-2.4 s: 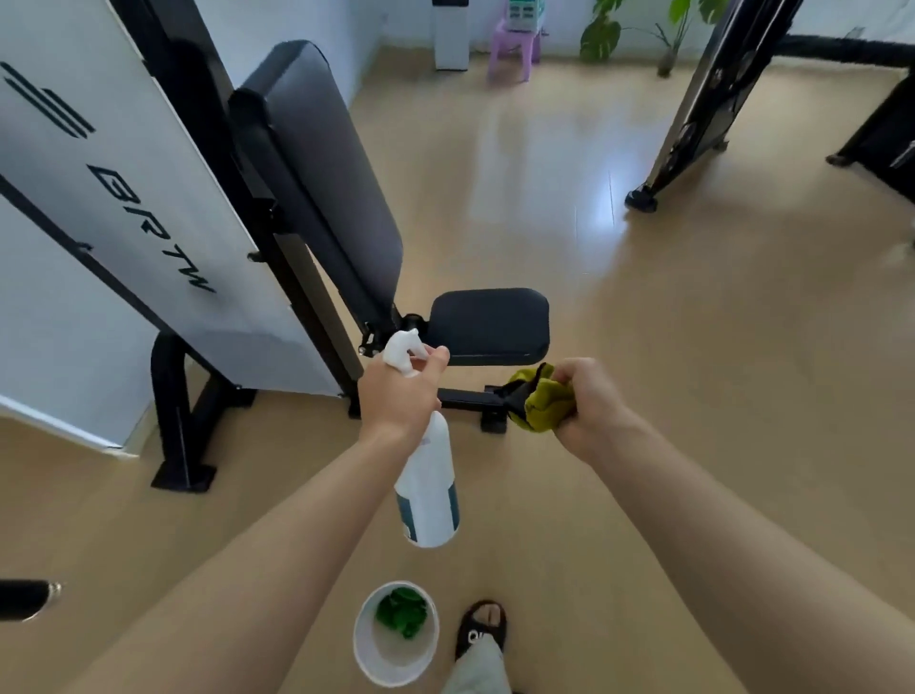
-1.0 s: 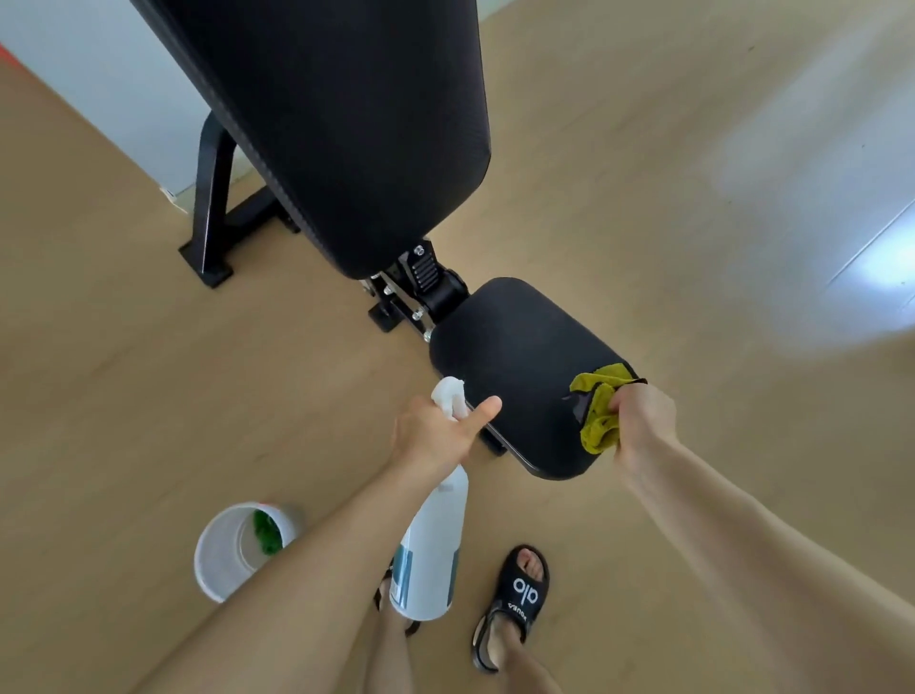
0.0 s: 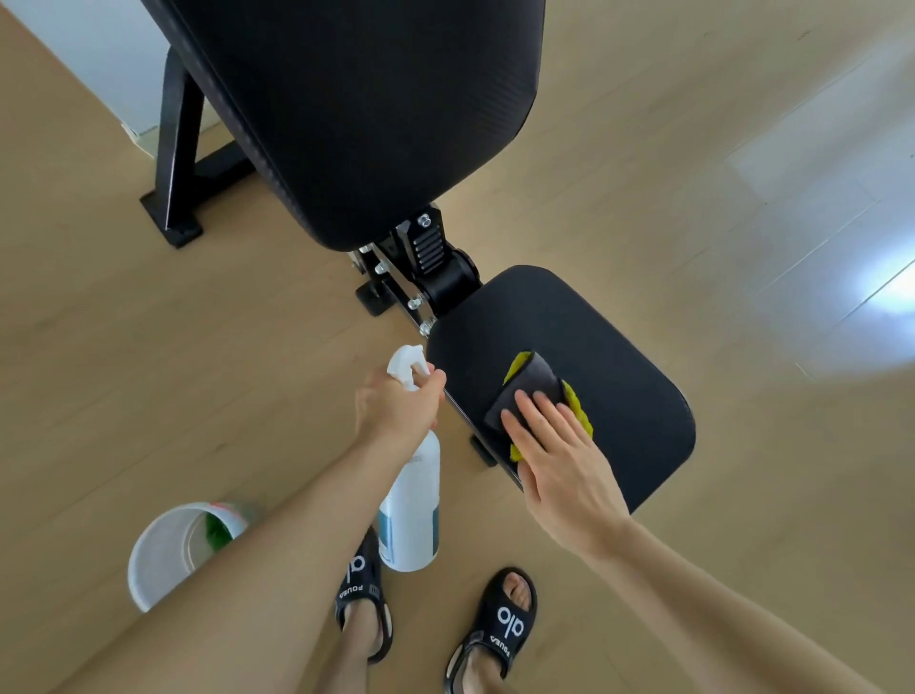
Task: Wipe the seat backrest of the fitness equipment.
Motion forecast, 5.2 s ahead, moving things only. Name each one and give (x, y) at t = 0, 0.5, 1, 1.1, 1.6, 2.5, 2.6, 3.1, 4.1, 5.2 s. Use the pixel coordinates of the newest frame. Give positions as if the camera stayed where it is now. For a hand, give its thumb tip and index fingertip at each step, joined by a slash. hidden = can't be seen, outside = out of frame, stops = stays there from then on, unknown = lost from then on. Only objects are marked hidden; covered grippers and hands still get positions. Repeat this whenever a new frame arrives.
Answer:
white spray bottle: (410, 479) (402, 459) (390, 452) (383, 455) (410, 446) (419, 450) (419, 451) (424, 447) (438, 472) (444, 478)
yellow and gray cloth: (536, 402) (484, 309) (462, 335) (449, 325) (525, 409) (505, 292) (504, 280) (588, 326) (583, 440) (678, 390)
left hand: (432, 374)/(433, 385) (429, 362)/(418, 377) (419, 360)/(414, 376) (411, 360)/(410, 376) (429, 357)/(420, 360) (431, 353)/(397, 356) (431, 354)/(398, 355) (428, 358)/(405, 362) (441, 378)/(419, 381) (446, 384)/(421, 389)
right hand: (520, 458)/(512, 415) (467, 349)/(458, 317) (446, 382)/(438, 350) (426, 366)/(422, 336) (511, 459)/(498, 427) (486, 326)/(479, 299) (481, 309)/(476, 287) (553, 351)/(556, 325) (548, 484)/(555, 440) (660, 405)/(670, 379)

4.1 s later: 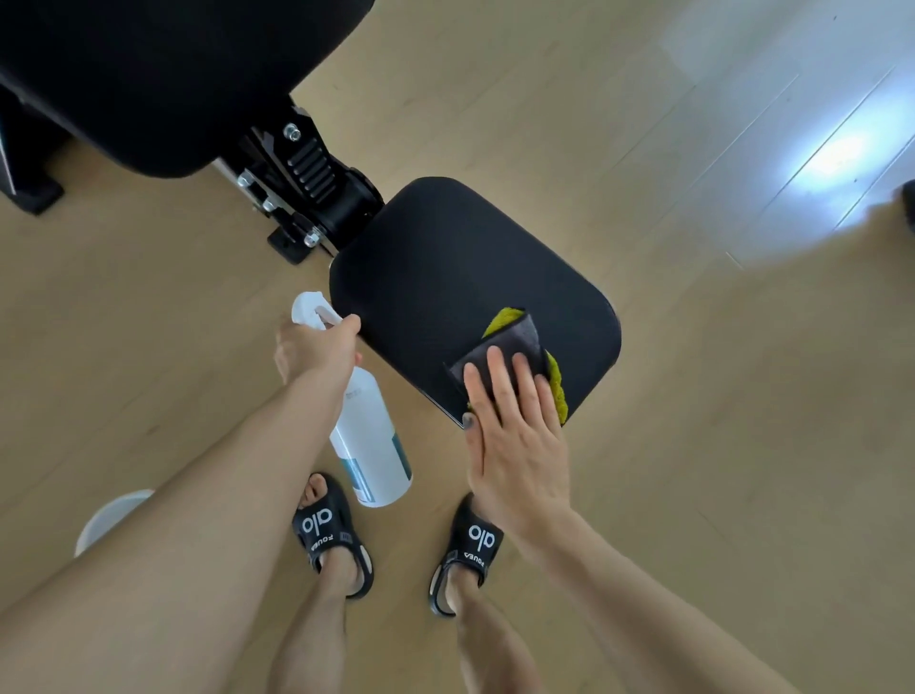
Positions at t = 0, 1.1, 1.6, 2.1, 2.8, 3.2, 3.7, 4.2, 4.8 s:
white spray bottle: (363, 419) (370, 425) (368, 424) (358, 425) (272, 403) (247, 385) outside hidden hidden
yellow and gray cloth: (509, 361) (602, 292) (569, 385) (443, 335) (339, 265) (368, 239) (366, 219) hidden hidden
left hand: (347, 318)/(326, 326) (355, 324)/(327, 334) (354, 323)/(324, 329) (351, 320)/(329, 335) (296, 289)/(296, 315) (269, 255)/(266, 281) outside unknown
right hand: (477, 411)/(481, 366) (584, 311)/(595, 283) (516, 405)/(546, 373) (420, 402)/(410, 357) (337, 323)/(325, 293) (368, 292)/(350, 252) (379, 202)/(361, 171) unknown

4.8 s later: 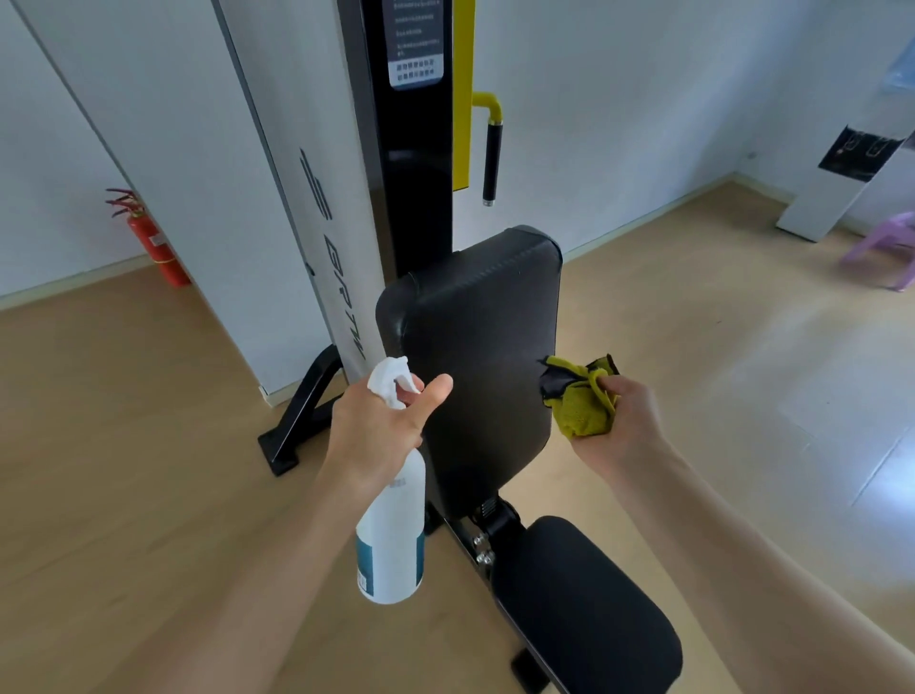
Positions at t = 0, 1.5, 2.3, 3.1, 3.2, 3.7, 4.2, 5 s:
white spray bottle: (393, 508) (363, 408) (374, 406) (377, 407) (380, 406) (375, 405) (367, 403) (375, 402)
yellow and gray cloth: (579, 396) (437, 255) (410, 282) (531, 249) (527, 256) (546, 281) (498, 333) (560, 329)
left hand: (439, 370)/(412, 364) (384, 286)/(381, 304) (389, 300)/(381, 306) (398, 290)/(381, 295) (398, 291)/(384, 295) (397, 294)/(379, 294) (393, 293)/(383, 296) (396, 293)/(370, 291)
right hand: (589, 383)/(578, 370) (435, 291)/(427, 257) (421, 303)/(404, 283) (520, 272)/(535, 239) (506, 280)/(531, 248) (527, 299)/(550, 277) (480, 342)/(502, 320) (551, 327)/(552, 328)

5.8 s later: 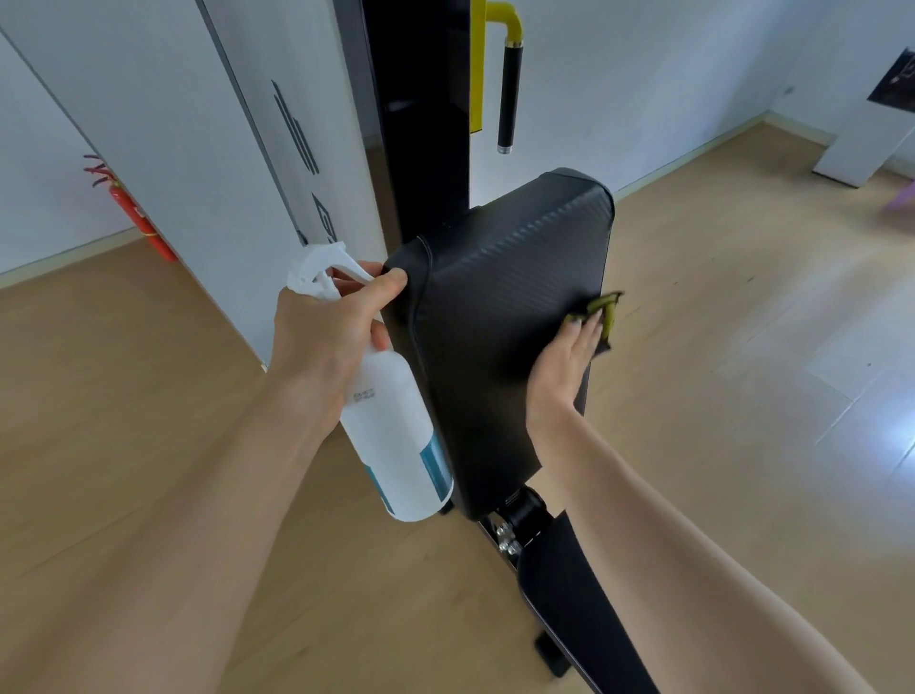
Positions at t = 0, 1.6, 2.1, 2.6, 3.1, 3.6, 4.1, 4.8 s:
yellow and gray cloth: (596, 319) hidden (511, 455) (509, 424) (475, 405) (513, 449) (572, 395) (563, 424)

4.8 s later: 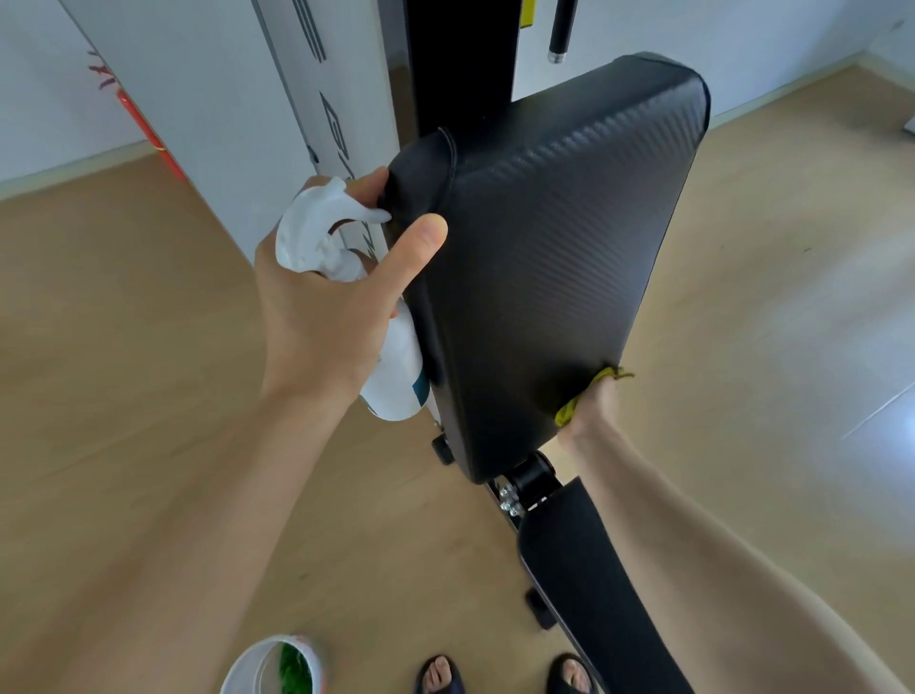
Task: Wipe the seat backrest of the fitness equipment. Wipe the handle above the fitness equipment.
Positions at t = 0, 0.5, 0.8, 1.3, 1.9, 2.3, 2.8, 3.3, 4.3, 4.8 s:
white spray bottle: (396, 351) (392, 360) (386, 362) (379, 375) (381, 372) (386, 369) (395, 363) (385, 418) outside outside
yellow and gray cloth: (589, 392) (552, 377) (553, 321) (554, 204) (508, 161) (657, 229) (659, 233) (511, 416) outside outside
left hand: (428, 217)/(390, 230) (436, 221)/(397, 227) (431, 211)/(399, 214) (429, 208)/(394, 187) (424, 215)/(392, 204) (423, 207)/(390, 204) (429, 212)/(393, 222) (421, 210)/(384, 236) outside outside
right hand: (612, 365)/(585, 362) (538, 366)/(553, 347) (514, 352)/(558, 310) (497, 279)/(548, 199) (472, 269)/(504, 177) (656, 235)/(681, 217) (620, 250)/(659, 224) (534, 400)/(516, 391) outside outside

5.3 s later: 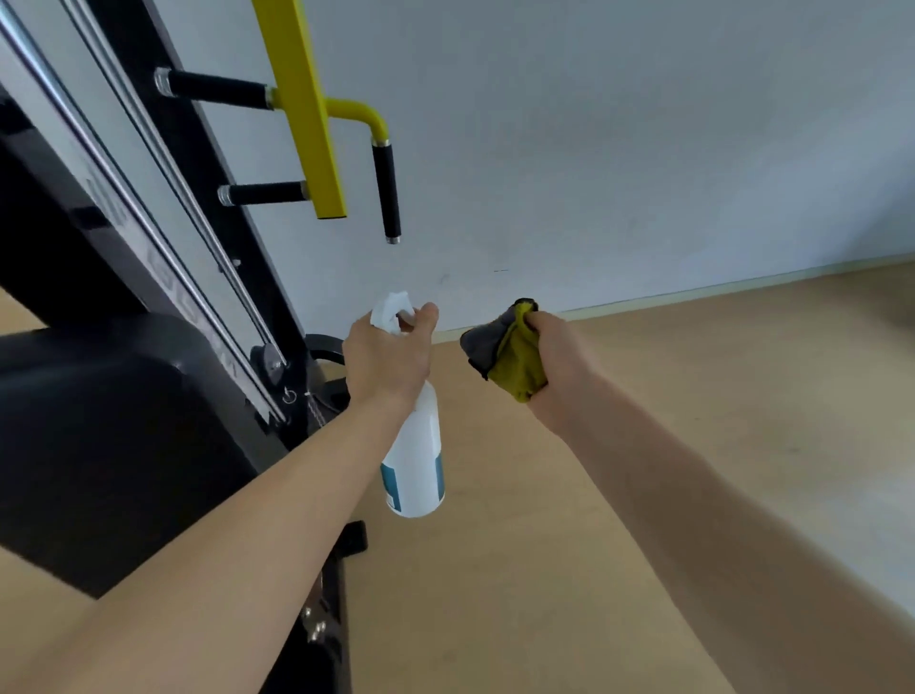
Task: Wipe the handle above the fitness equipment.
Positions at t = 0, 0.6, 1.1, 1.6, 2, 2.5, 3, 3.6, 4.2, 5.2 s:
white spray bottle: (413, 434) (399, 314) (389, 281) (396, 283) (379, 239) (332, 194) (335, 200) (339, 201) (337, 202) (300, 270)
yellow and gray cloth: (506, 351) (454, 243) (450, 220) (447, 201) (400, 164) (393, 173) (381, 176) (388, 234) (376, 176) (400, 262)
left hand: (428, 305)/(416, 331) (405, 210)/(396, 235) (385, 187)/(379, 222) (384, 195)/(381, 228) (362, 157)/(358, 175) (354, 104)/(340, 87) (359, 114)/(343, 92) (363, 118)/(348, 95) (358, 117)/(342, 92) (283, 183)/(284, 212)
right hand: (513, 320)/(510, 331) (453, 229)/(468, 229) unknown

